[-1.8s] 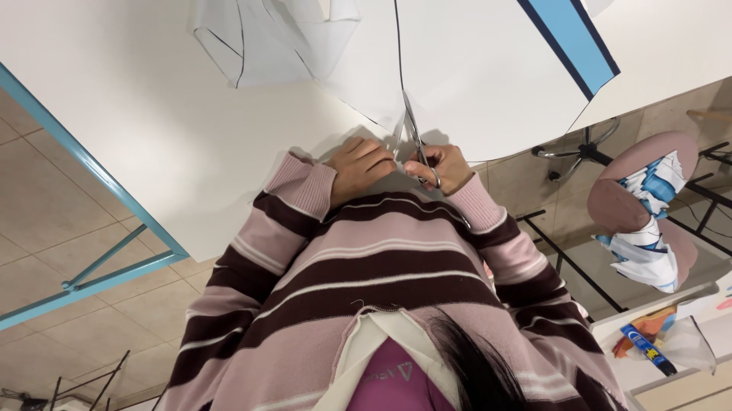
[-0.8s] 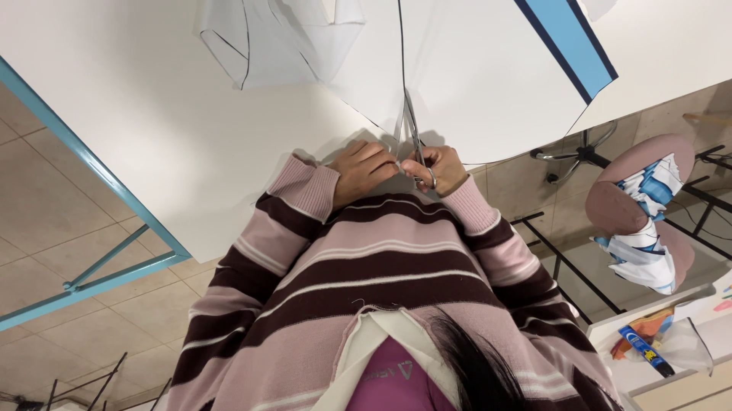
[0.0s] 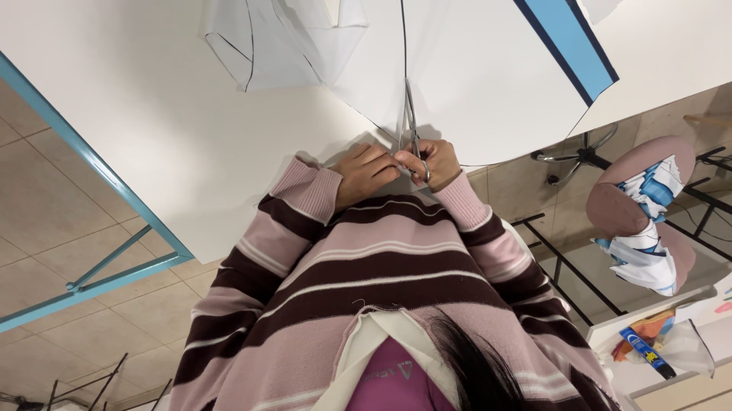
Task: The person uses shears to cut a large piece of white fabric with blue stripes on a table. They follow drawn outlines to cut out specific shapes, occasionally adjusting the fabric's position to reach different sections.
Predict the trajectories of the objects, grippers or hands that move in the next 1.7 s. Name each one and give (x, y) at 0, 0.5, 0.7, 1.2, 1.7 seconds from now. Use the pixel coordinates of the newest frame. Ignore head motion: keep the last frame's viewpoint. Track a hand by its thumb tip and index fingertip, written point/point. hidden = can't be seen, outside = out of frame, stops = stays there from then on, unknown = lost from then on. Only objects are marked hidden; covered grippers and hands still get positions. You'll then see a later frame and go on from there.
metal shears: (412, 128) (412, 120) (412, 120) (413, 109) (413, 108)
right hand: (397, 154)/(405, 166) (395, 140)/(402, 155) (395, 140)/(401, 154) (397, 126)/(399, 145) (394, 126)/(398, 141)

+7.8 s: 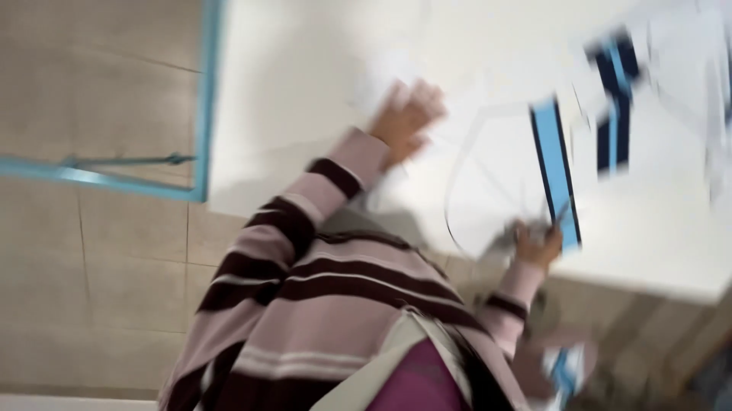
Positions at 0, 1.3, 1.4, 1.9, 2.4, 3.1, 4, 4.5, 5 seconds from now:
metal shears: (547, 231) (459, 223) (458, 224) (459, 230) (464, 221) (470, 213) (476, 207) (479, 200) (476, 191)
large white fabric sheet with blue stripes: (503, 80) (421, 162) (420, 163) (422, 164) (422, 164) (422, 166) (423, 167) (426, 168) (419, 152)
white sleeve piece with blue stripe: (515, 180) (525, 236) stops
left hand: (427, 142)/(445, 110) (432, 202)/(436, 197) (432, 203)/(436, 197) (434, 204)/(438, 199) (432, 206)/(437, 201) (432, 209)/(438, 203) (433, 212)/(437, 207) (434, 215)/(438, 210) (417, 188)/(424, 183)
right hand: (525, 239)/(560, 240) (441, 226)/(440, 239) (440, 227)/(440, 240) (440, 232)/(439, 244) (448, 221)/(444, 235) (452, 218)/(448, 231) (459, 210)/(456, 224) (463, 202)/(459, 219) (460, 200)/(457, 210)

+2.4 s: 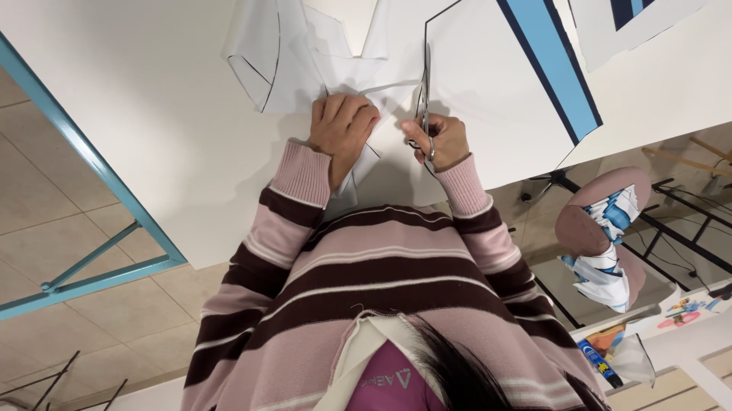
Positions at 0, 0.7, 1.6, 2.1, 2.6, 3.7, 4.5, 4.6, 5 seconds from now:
metal shears: (424, 110) (428, 96) (433, 83) (434, 71) (425, 61) outside (553, 20) (537, 57) (544, 85)
large white fabric sheet with blue stripes: (332, 73) (333, 77) (336, 76) (340, 76) (324, 49) outside (266, 15) (271, 21) (288, 62)
white sleeve piece with blue stripe: (508, 91) (508, 91) (508, 91) (508, 91) (508, 91) (317, 8) (477, 44) (487, 44) (494, 61)
left hand: (372, 123)/(373, 115) (373, 126)/(375, 119) (376, 129)/(378, 123) (378, 133)/(379, 127) (348, 100)/(353, 88) outside (323, 67)/(329, 13) (335, 92)/(336, 41) (342, 130)/(349, 96)
right hand: (404, 124)/(408, 135) (407, 116)/(411, 128) (411, 101)/(418, 114) (413, 88)/(419, 106) (408, 87)/(412, 96) outside (513, 37)/(563, 2) (501, 59)/(553, 29) (498, 98)/(543, 79)

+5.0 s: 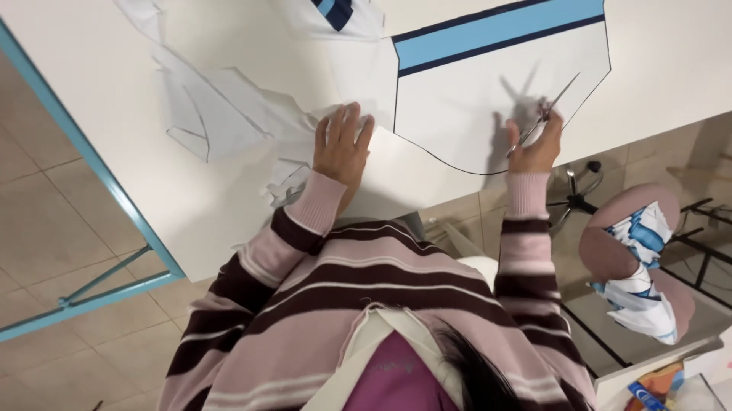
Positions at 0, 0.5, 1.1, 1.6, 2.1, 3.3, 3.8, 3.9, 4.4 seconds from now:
metal shears: (542, 114) (387, 177) (402, 167) (402, 166) (403, 167) (408, 156) (409, 143) (409, 143) (409, 135)
large white fabric sheet with blue stripes: (320, 91) (321, 121) (318, 124) (317, 125) (325, 123) (330, 116) stops
left hand: (363, 150)/(371, 119) (375, 136)/(375, 128) (373, 135)/(374, 127) (373, 134)/(374, 127) (387, 137)/(391, 125) stops
right hand: (502, 128)/(541, 109) (381, 195)/(379, 198) (387, 185)/(393, 194) (387, 184)/(393, 195) (386, 187)/(395, 197) (391, 173)/(398, 186) (394, 158)/(395, 171) (393, 159)/(397, 172) (396, 150)/(397, 165)

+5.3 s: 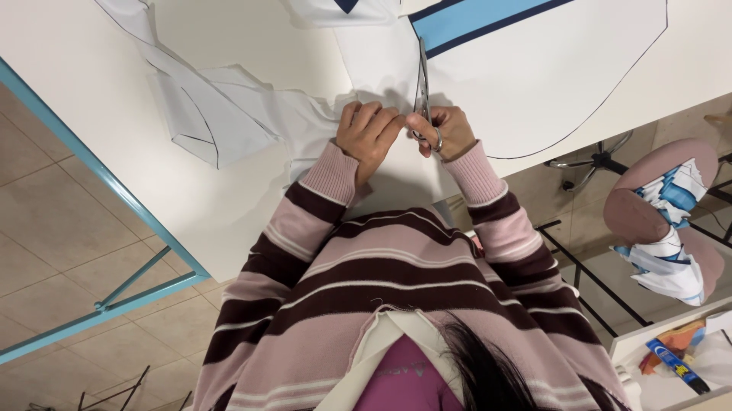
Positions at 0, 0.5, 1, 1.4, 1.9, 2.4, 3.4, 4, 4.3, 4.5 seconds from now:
metal shears: (424, 100) (427, 102) (435, 101) (439, 103) (435, 90) (617, 45) (531, 141) (565, 172) (613, 197) (601, 174)
large white fabric sheet with blue stripes: (337, 103) (336, 105) (346, 108) (346, 104) (346, 98) (350, 86) outside hidden hidden hidden
white sleeve piece with blue stripe: (532, 66) (532, 66) (532, 66) (532, 66) (532, 66) (565, 96) (454, 105) (533, 152) (601, 174) (588, 207)
left hand: (392, 127)/(398, 116) (396, 124)/(394, 122) (392, 144)/(394, 139) (396, 147)/(395, 141) (393, 146)/(396, 141) (387, 149)/(383, 139) (375, 217)/(386, 198) (418, 222)/(428, 205) (463, 231)/(474, 217) (466, 214)/(480, 200)
right hand: (409, 116)/(414, 136) (410, 124)/(421, 140) (423, 128)/(432, 138) (425, 131)/(441, 139) (420, 117)/(436, 126) (571, 51)/(589, 41) (520, 137)/(531, 137) (566, 159)/(572, 164) (621, 196)/(623, 199) (638, 211)/(643, 213)

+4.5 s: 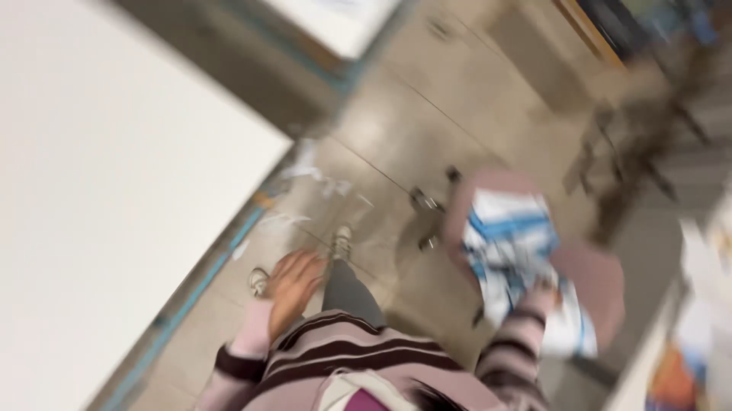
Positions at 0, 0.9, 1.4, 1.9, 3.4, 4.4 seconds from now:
metal shears: (504, 226) (161, 36) (304, 25) (281, 8) (221, 106) (264, 261)
large white fabric sheet with blue stripes: hidden outside (142, 95) (63, 88) (78, 68) (175, 161)
left hand: (317, 276)/(321, 255) (33, 217)/outside (21, 209)/outside (0, 213)/outside outside (172, 283)/(139, 265)
right hand: (556, 245)/(562, 245) (170, 53)/(158, 27) (304, 38)/(302, 28) (278, 19)/(272, 6) (218, 124)/(215, 112) (261, 279)/(268, 278)

